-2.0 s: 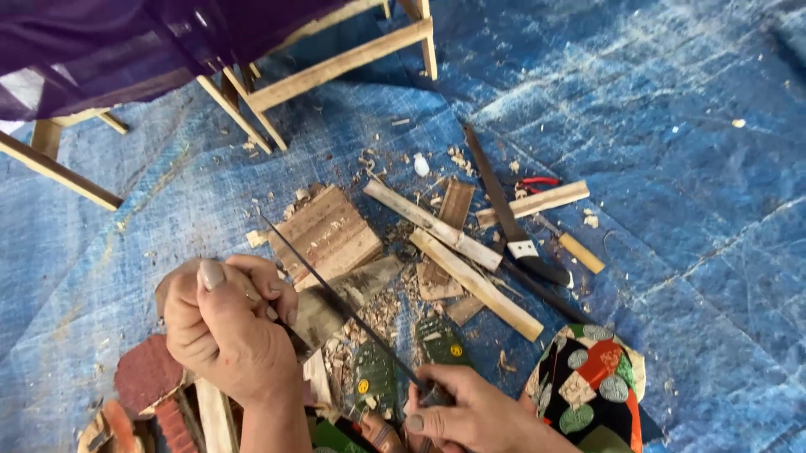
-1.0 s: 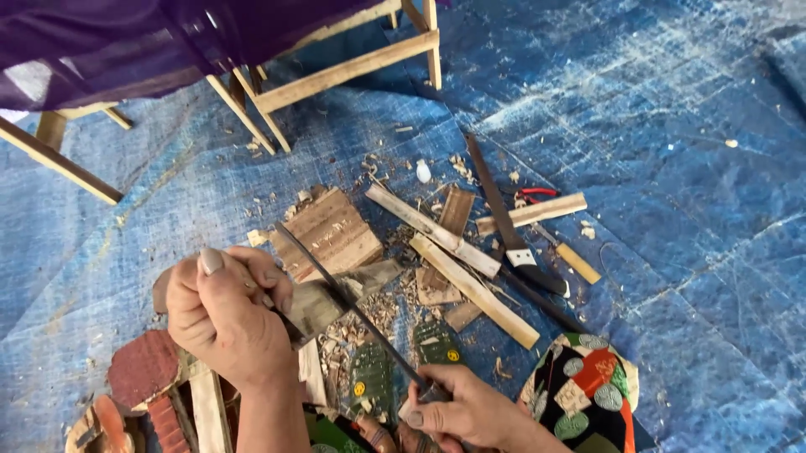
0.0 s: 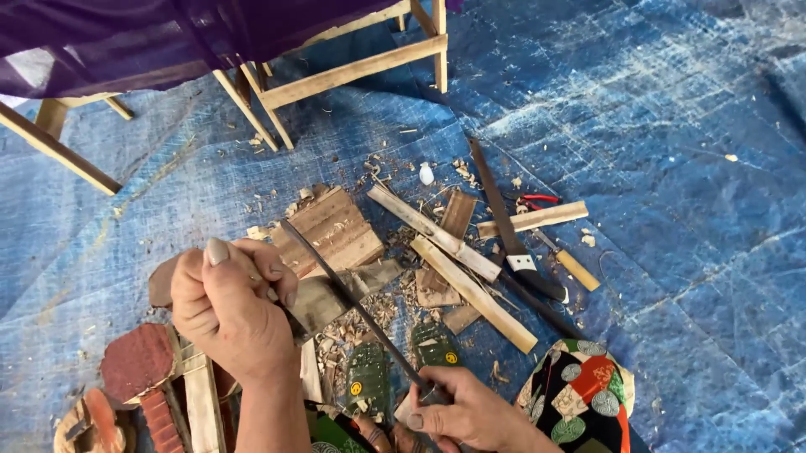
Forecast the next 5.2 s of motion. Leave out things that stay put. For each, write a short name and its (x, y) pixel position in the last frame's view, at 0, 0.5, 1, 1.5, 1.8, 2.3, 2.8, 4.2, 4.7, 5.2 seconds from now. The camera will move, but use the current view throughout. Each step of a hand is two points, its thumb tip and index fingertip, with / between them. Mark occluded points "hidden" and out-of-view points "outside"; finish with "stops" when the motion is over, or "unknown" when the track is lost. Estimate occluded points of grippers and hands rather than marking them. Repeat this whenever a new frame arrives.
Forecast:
long carved wooden piece: (312, 303) (323, 303) (317, 303) (316, 293) (322, 313) (308, 304) (303, 311) (290, 306) (284, 297) (272, 300)
hooked machete with wooden handle: (382, 338) (388, 342) (386, 338) (388, 330) (412, 324) (378, 341) (415, 345) (364, 366) (375, 340) (368, 345)
left hand: (215, 248)/(239, 287) (226, 241)/(248, 279) (223, 235)/(246, 279) (213, 236)/(239, 277) (229, 250)/(248, 298) (188, 245)/(214, 280) (203, 255)/(223, 293) (168, 258)/(192, 289) (166, 258)/(192, 282) (159, 249)/(184, 278)
right hand: (413, 420)/(416, 414) (414, 421)/(420, 416) (418, 418)/(419, 408) (430, 424)/(431, 421) (432, 382)/(439, 385) (418, 418)/(412, 396) (425, 395)/(433, 400) (410, 429)/(402, 418) (425, 400)/(412, 392) (406, 418)/(395, 409)

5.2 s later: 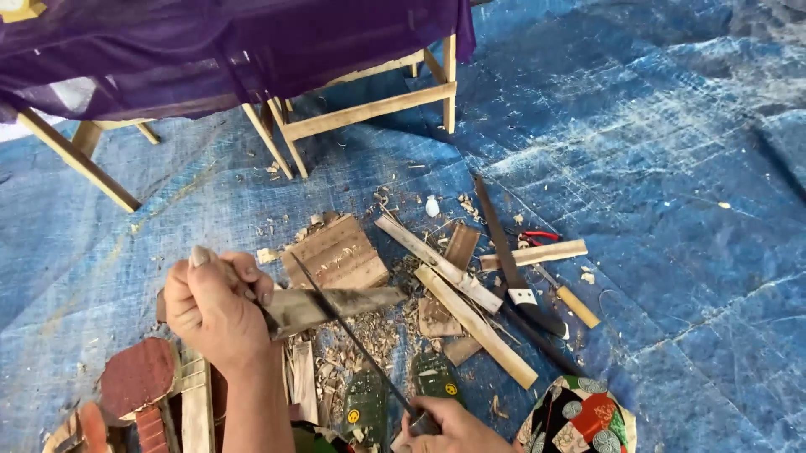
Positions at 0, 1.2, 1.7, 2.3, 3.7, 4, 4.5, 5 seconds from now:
long carved wooden piece: (295, 310) (310, 317) (307, 314) (303, 318) (288, 308) (292, 297) (293, 313) (280, 299)
hooked machete with wooden handle: (374, 365) (364, 381) (386, 359) (410, 360) (372, 366) (375, 350) (391, 363) (384, 352)
left hand: (200, 256)/(220, 284) (216, 256)/(238, 284) (216, 259)/(234, 288) (212, 255)/(233, 284) (171, 254)/(189, 289) (180, 254)/(203, 285) (178, 258)/(197, 286) (166, 252)/(186, 283)
right hand: (410, 440)/(398, 431) (413, 450)/(401, 433) (410, 440)/(408, 433) (419, 414)/(428, 414) (404, 444)/(405, 439) (416, 411)/(399, 433) (407, 430)/(416, 424) (402, 433)/(403, 422)

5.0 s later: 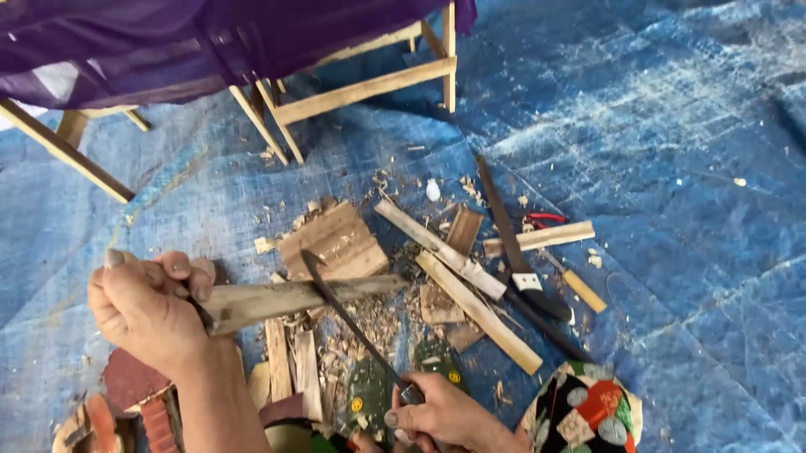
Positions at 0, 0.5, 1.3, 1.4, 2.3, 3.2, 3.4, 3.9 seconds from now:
long carved wooden piece: (248, 305) (251, 316) (247, 306) (242, 309) (240, 301) (241, 285) (246, 292) (244, 294)
hooked machete with wooden handle: (370, 347) (390, 349) (335, 353) (337, 350) (356, 343) (382, 341) (381, 345) (390, 346)
left hand: (116, 263)/(140, 295) (130, 270)/(157, 305) (126, 258)/(149, 293) (124, 265)/(142, 301) (108, 249)/(135, 282) (120, 219)/(139, 244) (131, 225)/(151, 246) (119, 233)/(144, 259)
right hand: (391, 429)/(392, 416) (401, 404)/(408, 402) (379, 433)/(380, 422) (385, 425)/(383, 420) (386, 419)/(394, 413) (386, 383)/(394, 383) (386, 397)/(397, 397) (403, 401)/(410, 403)

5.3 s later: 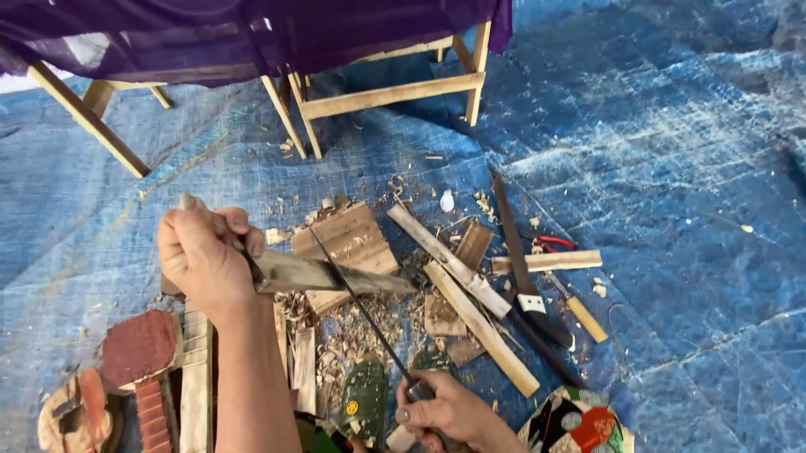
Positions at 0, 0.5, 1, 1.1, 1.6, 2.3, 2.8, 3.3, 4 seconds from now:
left hand: (182, 203)/(201, 227) (175, 207)/(195, 232) (171, 212)/(191, 235) (167, 208)/(188, 228) (174, 203)/(200, 232) (184, 208)/(205, 238) (184, 215)/(202, 241) (184, 225)/(199, 246) (183, 216)/(199, 245)
right hand: (403, 412)/(403, 404) (403, 414)/(401, 401) (398, 421)/(399, 411) (413, 425)/(400, 404) (411, 422)/(407, 414) (398, 410)/(402, 405) (399, 413)/(403, 406) (402, 413)/(400, 406) (403, 424)/(403, 419)

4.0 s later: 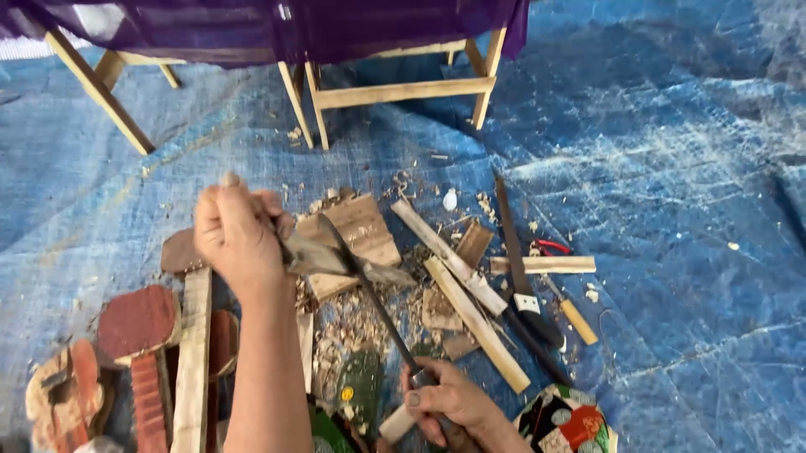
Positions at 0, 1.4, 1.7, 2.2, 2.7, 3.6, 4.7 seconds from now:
long carved wooden piece: (310, 257) (301, 262) (300, 254) (301, 248) (292, 240) (289, 241) (288, 247)
hooked machete with wooden handle: (393, 332) (395, 330) (384, 320) (390, 311) (379, 311) (377, 311) (386, 316)
left hand: (223, 185)/(236, 214) (217, 189)/(228, 211) (206, 186)/(219, 207) (209, 178)/(223, 201) (198, 173)/(212, 196) (196, 174)/(212, 198) (194, 180)/(212, 202)
right hand: (409, 406)/(409, 402) (402, 390)/(408, 391) (404, 400)/(409, 397) (407, 386)/(411, 381) (402, 388)/(402, 382) (396, 385)/(399, 382) (400, 367)/(406, 368)

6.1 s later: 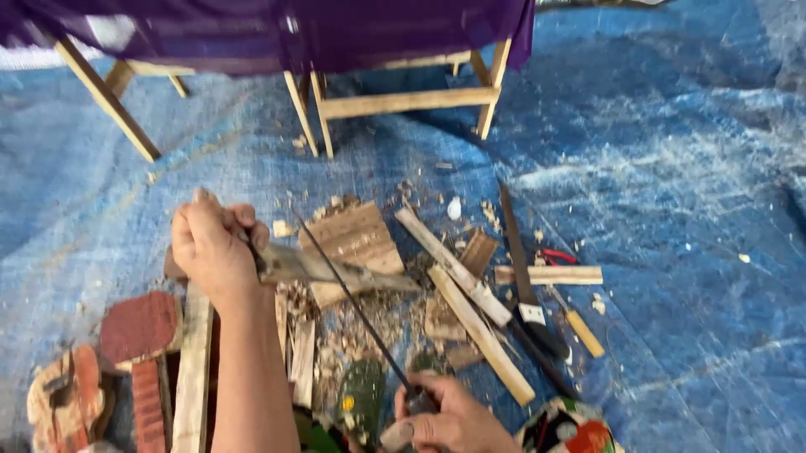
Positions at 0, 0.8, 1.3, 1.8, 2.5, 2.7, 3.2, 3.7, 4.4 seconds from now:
long carved wooden piece: (290, 264) (299, 281) (294, 285) (285, 281) (280, 278) (282, 282) (283, 279) (277, 278) (299, 340)
hooked machete with wooden handle: (379, 341) (394, 349) (392, 349) (379, 347) (393, 346) (393, 348) (380, 349) (385, 350) (418, 380)
left hand: (200, 205)/(213, 227) (204, 208)/(217, 232) (200, 214)/(214, 238) (193, 213)/(207, 234) (183, 214)/(198, 239) (181, 214)/(196, 238) (187, 214)/(203, 238) (184, 212)/(196, 233) (184, 289)/(198, 322)
right hand: (402, 421)/(402, 417) (400, 406)/(406, 406) (407, 416)/(409, 411) (401, 422)/(403, 416) (408, 394)/(408, 386) (404, 403)/(407, 401) (401, 424)/(404, 417) (402, 420)/(407, 418) (427, 423)/(428, 416)

